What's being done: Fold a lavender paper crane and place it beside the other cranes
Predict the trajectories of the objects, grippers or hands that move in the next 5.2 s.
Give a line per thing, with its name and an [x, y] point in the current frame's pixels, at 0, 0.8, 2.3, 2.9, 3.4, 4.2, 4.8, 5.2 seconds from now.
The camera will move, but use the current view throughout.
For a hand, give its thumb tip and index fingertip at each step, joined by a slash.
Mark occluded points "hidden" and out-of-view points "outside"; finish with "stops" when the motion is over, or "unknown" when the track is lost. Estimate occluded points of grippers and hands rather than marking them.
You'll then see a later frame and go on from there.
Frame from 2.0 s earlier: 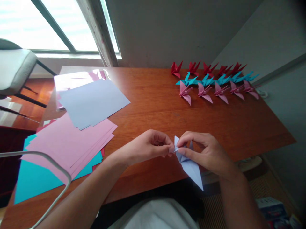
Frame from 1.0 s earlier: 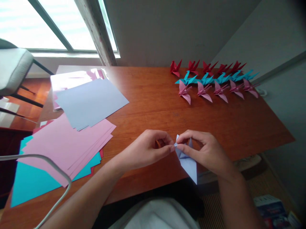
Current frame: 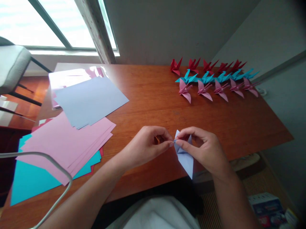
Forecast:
lavender paper crane: [183, 153] [180, 148] [179, 152] [178, 152] [179, 146] [178, 138] [174, 132] [177, 135]
left hand: [174, 143]/[172, 148] [174, 142]/[172, 147] [176, 142]/[175, 146] [177, 141]/[174, 146] [178, 139]/[174, 143] [175, 131]/[170, 135] [171, 133]/[170, 136] [172, 136]/[174, 139]
right hand: [177, 141]/[178, 139] [176, 139]/[177, 139] [179, 140]/[180, 139] [178, 139]/[179, 138] [185, 133]/[182, 133] [189, 134]/[188, 138] [195, 138]/[202, 132] [185, 138]/[185, 137]

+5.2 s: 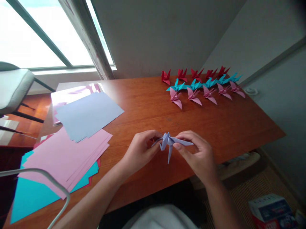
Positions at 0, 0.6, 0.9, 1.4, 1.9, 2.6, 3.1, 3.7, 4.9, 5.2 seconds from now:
lavender paper crane: [168, 141] [173, 145] [172, 146] [172, 139] [172, 132] [169, 136] [166, 140] [163, 156] [169, 135] [169, 135]
left hand: [164, 142]/[166, 144] [169, 147]/[165, 152] [165, 146]/[158, 152] [157, 138]/[157, 148] [158, 132]/[160, 136] [154, 130]/[156, 120] [153, 129]/[155, 124] [157, 130]/[157, 128] [163, 139]/[164, 134] [160, 130]/[159, 142]
right hand: [175, 143]/[176, 142] [180, 141]/[181, 149] [191, 142]/[191, 154] [198, 140]/[195, 154] [192, 136]/[186, 137] [183, 134]/[181, 135] [185, 134]/[179, 135] [169, 149]/[167, 150] [180, 136]/[175, 133] [175, 136]/[174, 131]

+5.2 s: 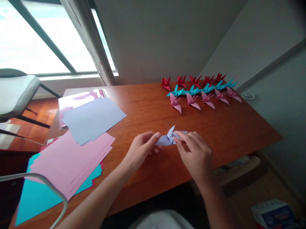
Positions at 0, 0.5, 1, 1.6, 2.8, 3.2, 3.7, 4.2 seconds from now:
lavender paper crane: [170, 137] [168, 138] [175, 133] [188, 113] stops
left hand: [161, 133]/[161, 144] [163, 137]/[160, 144] [163, 136]/[161, 146] [165, 140]/[163, 147] [164, 142]/[163, 147] stops
right hand: [176, 139]/[174, 134] [171, 148]/[174, 142] [183, 137]/[183, 138] [195, 113]/[193, 115] [194, 113]/[193, 114] [194, 114]/[192, 114] [192, 115]/[192, 115] [193, 116]/[192, 117]

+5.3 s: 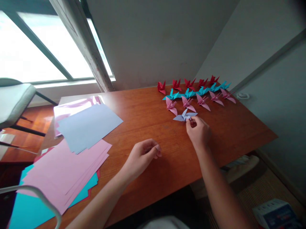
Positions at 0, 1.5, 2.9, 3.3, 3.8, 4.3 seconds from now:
lavender paper crane: [184, 116] [184, 116] [185, 117] [170, 138] [169, 141] [176, 157]
left hand: [161, 147]/[160, 154] [161, 148]/[161, 154] [162, 148]/[161, 154] [164, 145]/[163, 150] [166, 149]/[163, 155] [172, 169]/[172, 172]
right hand: [188, 120]/[188, 121] [189, 119]/[188, 120] [190, 120]/[190, 122] [177, 147]/[176, 147] [187, 133]/[184, 133] [177, 141]/[177, 149]

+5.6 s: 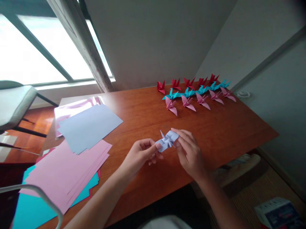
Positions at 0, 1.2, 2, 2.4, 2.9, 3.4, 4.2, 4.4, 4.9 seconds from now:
lavender paper crane: [167, 141] [163, 146] [169, 138] [173, 145] [170, 145] [170, 145] [169, 152] stops
left hand: [163, 143]/[157, 153] [164, 149]/[163, 161] [164, 146]/[162, 153] [167, 150]/[162, 157] [161, 145]/[161, 151] [155, 146]/[153, 157] [150, 155]/[151, 166] [154, 156]/[153, 163] [154, 158]/[152, 163]
right hand: [177, 142]/[170, 133] [169, 137]/[163, 143] [185, 130]/[174, 128] [185, 131]/[179, 137] [182, 138]/[181, 145] [187, 138]/[185, 149] [188, 139]/[186, 155] [188, 138]/[182, 149] [169, 153]/[173, 160]

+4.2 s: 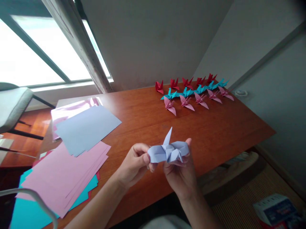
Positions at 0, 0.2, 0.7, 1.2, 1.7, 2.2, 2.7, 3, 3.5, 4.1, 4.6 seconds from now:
lavender paper crane: [169, 152] [170, 149] [168, 151] [161, 145] [158, 137] [169, 138] [187, 122] stops
left hand: [149, 156]/[150, 167] [154, 157]/[152, 164] [154, 159]/[152, 164] [151, 152]/[151, 159] [151, 148]/[149, 154] [160, 147]/[160, 152] [155, 138]/[164, 151] [156, 137]/[164, 151] [157, 138]/[164, 152] stops
right hand: [188, 139]/[185, 155] [188, 138]/[182, 149] [169, 154]/[173, 161] [167, 143]/[166, 159] [183, 136]/[176, 139] [176, 139]/[174, 142] [193, 123]/[193, 124] [191, 125]/[192, 125] [192, 125]/[192, 128] [195, 131]/[194, 132] [192, 128]/[191, 130]

